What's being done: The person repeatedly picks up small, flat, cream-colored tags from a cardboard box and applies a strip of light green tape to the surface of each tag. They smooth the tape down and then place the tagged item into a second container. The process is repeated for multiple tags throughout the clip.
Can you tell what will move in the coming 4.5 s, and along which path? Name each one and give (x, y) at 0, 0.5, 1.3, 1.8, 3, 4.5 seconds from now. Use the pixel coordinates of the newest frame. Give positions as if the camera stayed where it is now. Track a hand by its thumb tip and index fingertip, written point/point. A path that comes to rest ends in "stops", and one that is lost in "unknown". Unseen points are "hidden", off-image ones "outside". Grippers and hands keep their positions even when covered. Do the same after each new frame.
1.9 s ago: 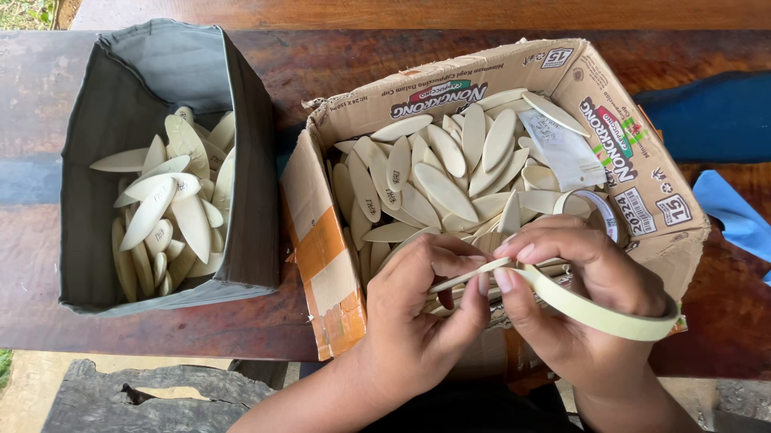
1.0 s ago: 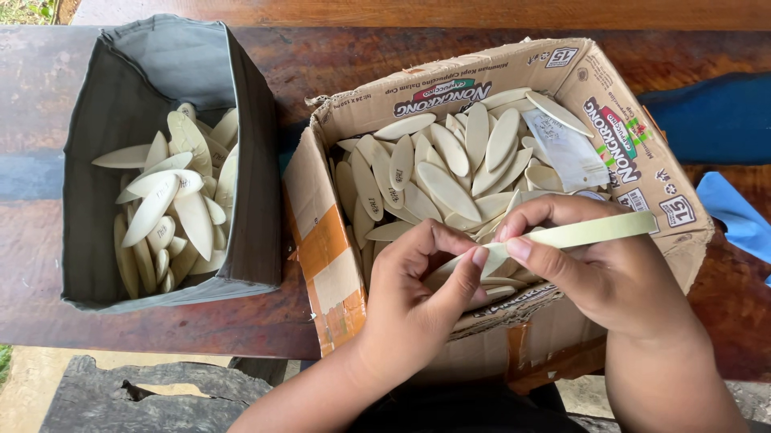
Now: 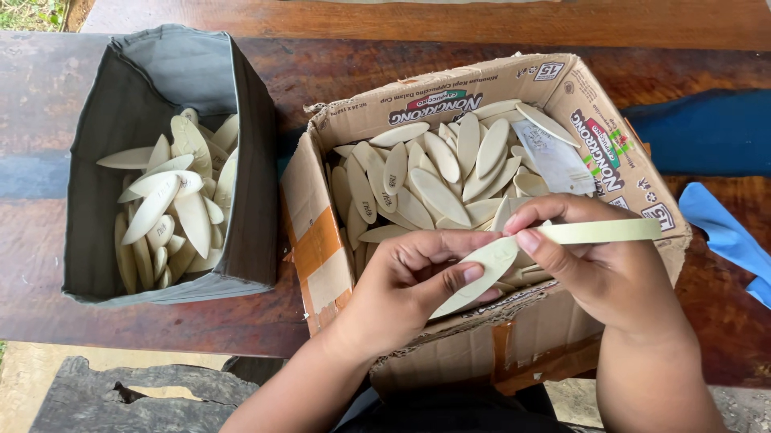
roll of light green tape: (598, 232) (625, 215) (601, 248) (580, 255) (567, 275) (581, 268)
cream surfboard-shaped tag: (475, 277) (502, 238) (479, 262) (465, 263) (446, 262) (438, 243)
left hand: (478, 274)/(498, 241) (470, 255)/(493, 224) (485, 259)/(486, 258) (485, 256)/(484, 252) (478, 255)/(469, 256) (455, 231)/(462, 232)
right hand: (524, 235)/(513, 230) (547, 210)/(557, 196) (519, 243)/(532, 230) (510, 246)/(505, 237) (494, 251)/(492, 253) (519, 234)/(511, 227)

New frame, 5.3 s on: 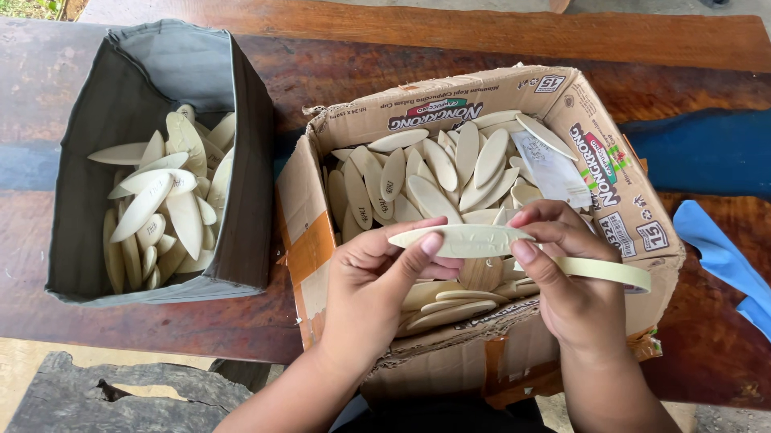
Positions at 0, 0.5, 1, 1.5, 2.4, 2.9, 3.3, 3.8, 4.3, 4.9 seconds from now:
roll of light green tape: (599, 273) (593, 273) (579, 277) (588, 308) (609, 288) (597, 300) (563, 313) (556, 321) (597, 291) (615, 282)
cream surfboard-shaped tag: (463, 241) (459, 236) (439, 236) (432, 251) (444, 278) (447, 283) (444, 281) (443, 282) (425, 274) (207, 251)
left hand: (435, 243)/(445, 226) (360, 224)/(438, 208) (478, 283)/(467, 220) (462, 257)/(460, 275) (469, 274)/(472, 266) (477, 281)/(476, 273) (469, 275)/(476, 272) (461, 262)/(467, 277) (422, 229)/(437, 258) (172, 235)/(198, 222)
right hand: (522, 247)/(515, 235) (522, 245)/(514, 241) (493, 256)/(486, 251) (488, 272)/(477, 257) (505, 267)/(503, 263) (489, 274)/(494, 278) (480, 274)/(485, 274) (482, 278)/(484, 271) (508, 230)/(504, 212) (542, 210)/(551, 171)

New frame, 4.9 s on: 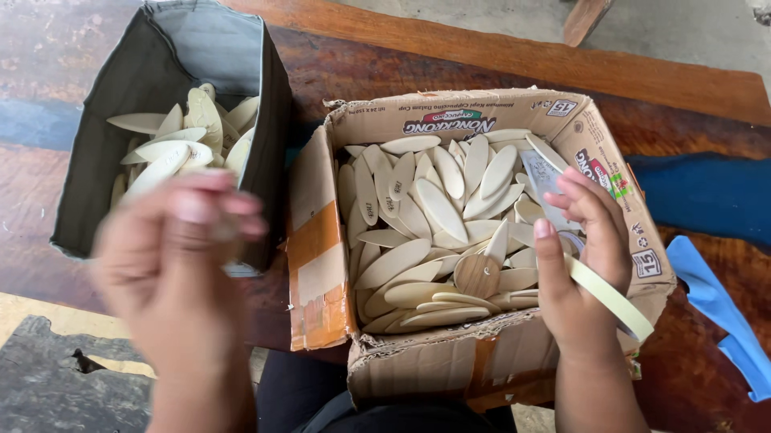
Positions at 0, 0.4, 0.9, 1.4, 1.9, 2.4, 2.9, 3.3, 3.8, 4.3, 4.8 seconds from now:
roll of light green tape: (608, 298) (602, 293) (609, 285) (607, 286) (591, 298) (589, 295) (591, 300) (555, 305) (561, 292) (536, 283) (551, 289)
cream surfboard-shaped tag: (217, 223) (221, 171) (225, 204) stops
cream surfboard-shaped tag: hidden hidden hidden (449, 228) (481, 259) (475, 261) (451, 292) (428, 287) (416, 275) (401, 268) (398, 266)
left hand: (194, 197)/(218, 189) (250, 152)/(178, 89) (434, 228)/(398, 210) (437, 222)/(425, 209) (447, 289)/(445, 303) (456, 279)/(443, 268) (513, 309)/(511, 288) (488, 283)/(482, 284) (468, 269)/(461, 274) (453, 257)/(447, 260) (453, 252)/(448, 253)
right hand: (545, 223)/(558, 187) (532, 226)/(552, 188) (598, 231)/(594, 175) (585, 228)/(556, 190) (506, 254)/(530, 200) (500, 257)/(509, 225) (723, 338)/(566, 229) (585, 363)/(489, 240) (502, 286)/(481, 244) (470, 263)/(463, 257) (480, 259)/(476, 256)

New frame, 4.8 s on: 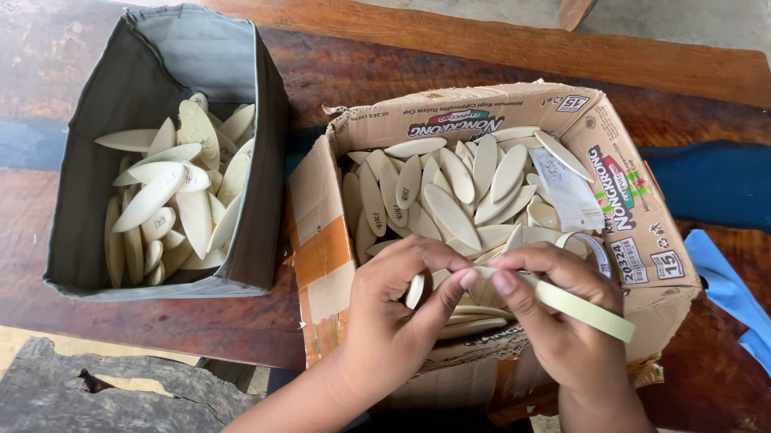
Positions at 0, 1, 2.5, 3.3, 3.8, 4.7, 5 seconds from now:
roll of light green tape: (578, 307) (640, 311) (591, 325) (591, 323) (590, 327) (592, 336) (591, 336)
cream surfboard-shaped tag: (416, 291) (490, 252) (491, 261) (492, 261) (490, 266) stops
left hand: (474, 274)/(469, 275) (454, 269)/(463, 234) (468, 282)/(485, 255) (466, 281)/(486, 251) (473, 288)/(486, 254) (466, 288)/(483, 266) (468, 287)/(483, 261)
right hand: (500, 275)/(495, 271) (554, 253)/(556, 254) (490, 276)/(500, 271) (488, 277)/(499, 269) (487, 277)/(496, 275) stops

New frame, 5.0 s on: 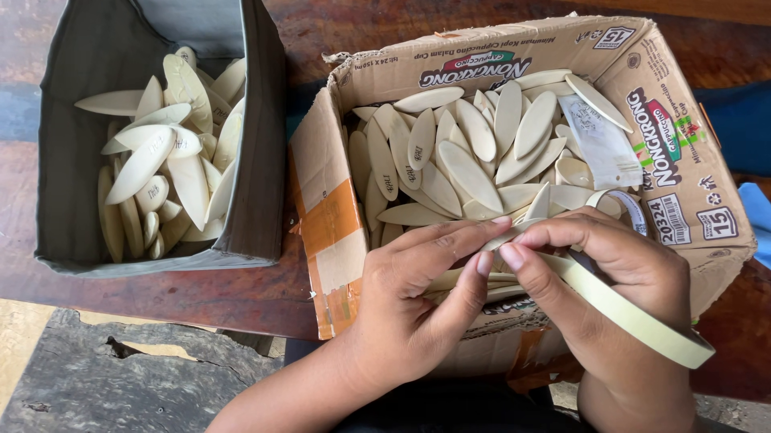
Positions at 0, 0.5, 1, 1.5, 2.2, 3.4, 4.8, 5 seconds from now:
roll of light green tape: (634, 309) (630, 311) (627, 310) (622, 334) (618, 339) (612, 343) (629, 355) (626, 355)
cream surfboard-shaped tag: (513, 236) (512, 236) (512, 235) (507, 246) (517, 245) (517, 247) (525, 250) (523, 250)
left hand: (491, 257)/(508, 227) (493, 262)/(508, 227) (493, 261)/(506, 224) (486, 265)/(488, 251) (487, 272)/(491, 254) (483, 280)/(491, 254) (489, 297)/(491, 271) (488, 299)/(491, 269)
right hand: (511, 247)/(519, 246) (510, 246)/(519, 243) (507, 244)/(514, 243) (503, 262)/(511, 258) (500, 260)/(512, 259) (505, 260)/(514, 261) (507, 273)/(520, 269) (504, 272)/(515, 269)

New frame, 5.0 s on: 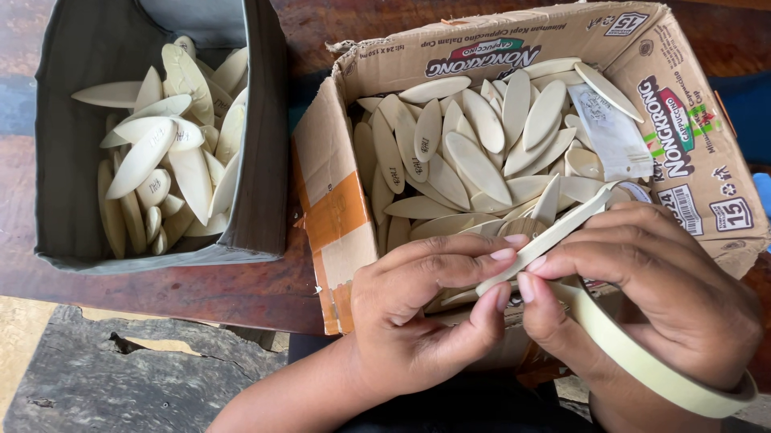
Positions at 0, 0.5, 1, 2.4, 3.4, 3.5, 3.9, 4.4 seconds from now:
roll of light green tape: (654, 351) (688, 340) (685, 340) (691, 330) (694, 322) (694, 321) (695, 320) (673, 306)
left hand: (508, 294)/(511, 263) (513, 288)/(497, 277) (518, 302)/(506, 283) (515, 296)/(487, 290) (519, 300)/(496, 292) (522, 301)/(497, 292) (522, 299)/(500, 286) (513, 293)/(489, 284)
right hand: (523, 267)/(534, 263) (531, 318)/(541, 265) (537, 279)/(560, 263) (545, 306)/(564, 253) (539, 272)/(558, 265) (538, 275)/(558, 268) (546, 272)/(560, 264) (536, 262)/(581, 181)

